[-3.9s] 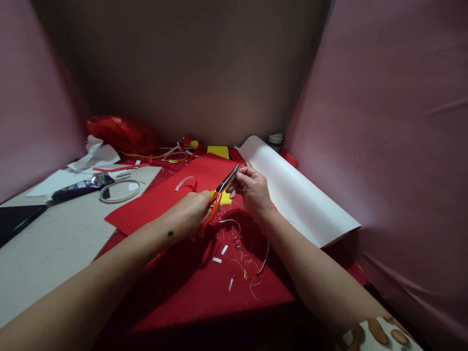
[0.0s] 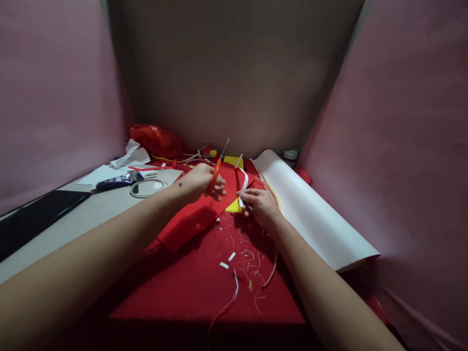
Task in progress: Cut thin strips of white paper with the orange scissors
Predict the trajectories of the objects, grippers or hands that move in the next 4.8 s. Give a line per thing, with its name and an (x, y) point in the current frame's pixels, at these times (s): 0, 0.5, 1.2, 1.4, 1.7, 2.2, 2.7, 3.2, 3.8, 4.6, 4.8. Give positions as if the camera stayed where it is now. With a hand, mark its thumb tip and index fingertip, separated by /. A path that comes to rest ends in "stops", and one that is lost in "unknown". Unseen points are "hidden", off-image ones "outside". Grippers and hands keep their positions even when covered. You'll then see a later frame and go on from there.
orange and yellow scissors: (217, 170) (222, 184) (229, 201) stops
long narrow white paper strip: (245, 180) (253, 179) (258, 179) stops
right hand: (239, 195)/(237, 195) (244, 193)/(246, 183) (249, 188)/(255, 180) (249, 189)/(255, 181) (249, 189)/(255, 181) (249, 188)/(255, 180) (251, 184)/(257, 178) (247, 187)/(254, 178) (255, 183)/(259, 176) (248, 187)/(255, 178) (248, 187)/(255, 179)

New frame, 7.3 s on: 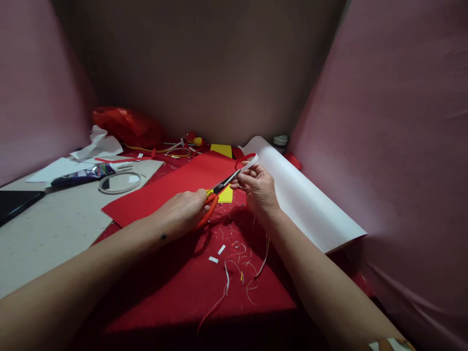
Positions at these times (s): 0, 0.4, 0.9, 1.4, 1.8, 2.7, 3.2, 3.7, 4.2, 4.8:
left hand: (208, 204)/(202, 205) (212, 204)/(205, 207) (210, 205)/(203, 205) (209, 206)/(203, 206) (210, 204)/(203, 206) (207, 204)/(204, 202) (211, 199)/(207, 186) (213, 201)/(212, 193) (215, 204)/(212, 200) (218, 209)/(214, 198)
right hand: (239, 174)/(245, 165) (245, 170)/(250, 162) (241, 172)/(247, 164) (239, 174)/(245, 166) (238, 176)/(244, 166) (235, 178)/(241, 167) (241, 174)/(246, 164) (238, 177)/(243, 166) (233, 182)/(238, 168) (233, 181)/(238, 169)

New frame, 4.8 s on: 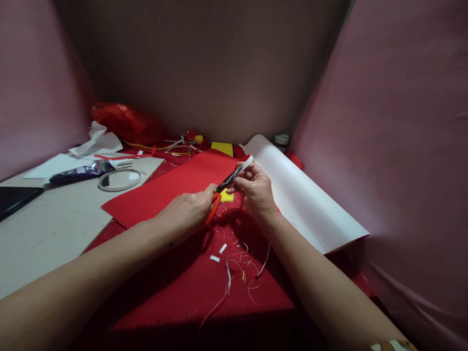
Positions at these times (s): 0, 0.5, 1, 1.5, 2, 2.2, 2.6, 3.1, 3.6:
left hand: (219, 208)/(215, 197) (213, 204)/(214, 195) (207, 206)/(212, 187) (211, 206)/(212, 193) (209, 207)/(212, 191) (209, 206)/(212, 188) (208, 206)/(211, 187) (210, 207)/(212, 188) (211, 208)/(214, 191)
right hand: (235, 180)/(240, 167) (244, 170)/(248, 161) (237, 175)/(243, 164) (238, 174)/(245, 164) (244, 170)/(249, 162) (237, 175)/(243, 164) (237, 176)/(242, 165) (237, 176)/(243, 164) (242, 172)/(246, 164)

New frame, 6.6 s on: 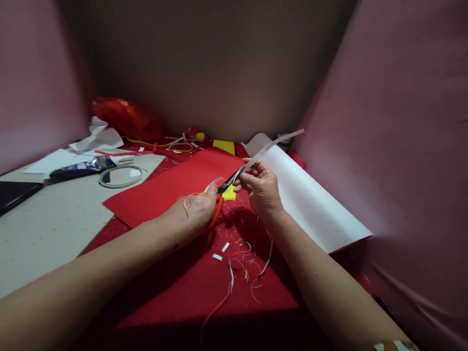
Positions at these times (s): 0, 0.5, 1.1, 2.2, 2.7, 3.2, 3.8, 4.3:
long narrow white paper strip: (257, 156) (259, 157) (257, 158) (254, 160) (253, 162) (252, 162) (249, 164) (248, 165)
left hand: (211, 204)/(212, 186) (212, 206)/(215, 190) (213, 207)/(214, 188) (214, 208)/(213, 192) (216, 209)/(214, 191) (217, 211)/(213, 198) (216, 212)/(211, 188) (219, 212)/(213, 193)

